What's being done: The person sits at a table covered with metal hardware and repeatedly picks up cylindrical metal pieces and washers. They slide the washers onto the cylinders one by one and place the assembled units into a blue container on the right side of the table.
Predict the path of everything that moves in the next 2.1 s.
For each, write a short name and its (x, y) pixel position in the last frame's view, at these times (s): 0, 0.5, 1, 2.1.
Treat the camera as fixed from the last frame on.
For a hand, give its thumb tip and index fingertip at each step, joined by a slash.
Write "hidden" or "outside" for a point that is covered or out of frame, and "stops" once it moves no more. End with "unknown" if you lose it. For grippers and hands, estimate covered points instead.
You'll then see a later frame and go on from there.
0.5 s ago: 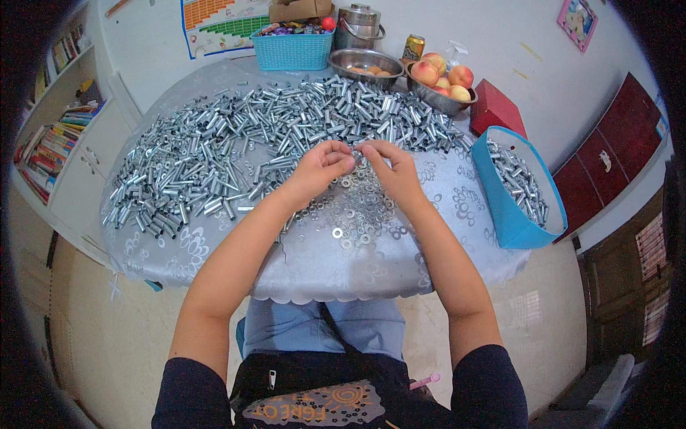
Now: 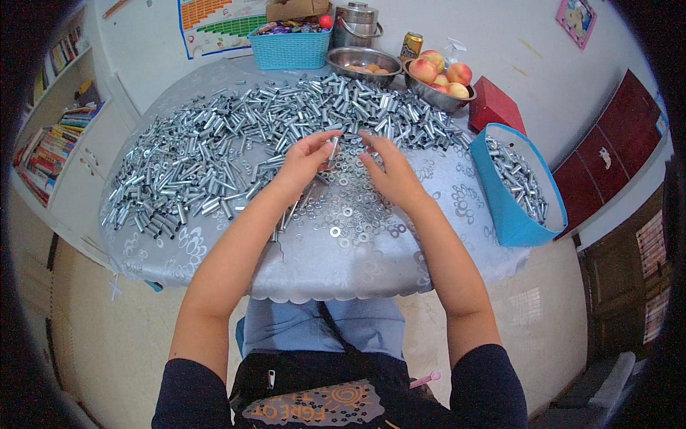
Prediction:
small metal washer: hidden hidden (351, 174) (345, 144)
left hand: (333, 146)/(339, 137) (323, 137)/(326, 132) (323, 138)/(324, 139) (321, 143)/(324, 146)
right hand: (364, 158)/(359, 148) (360, 177)/(355, 165) (352, 179)/(352, 173) (350, 168)/(350, 145)

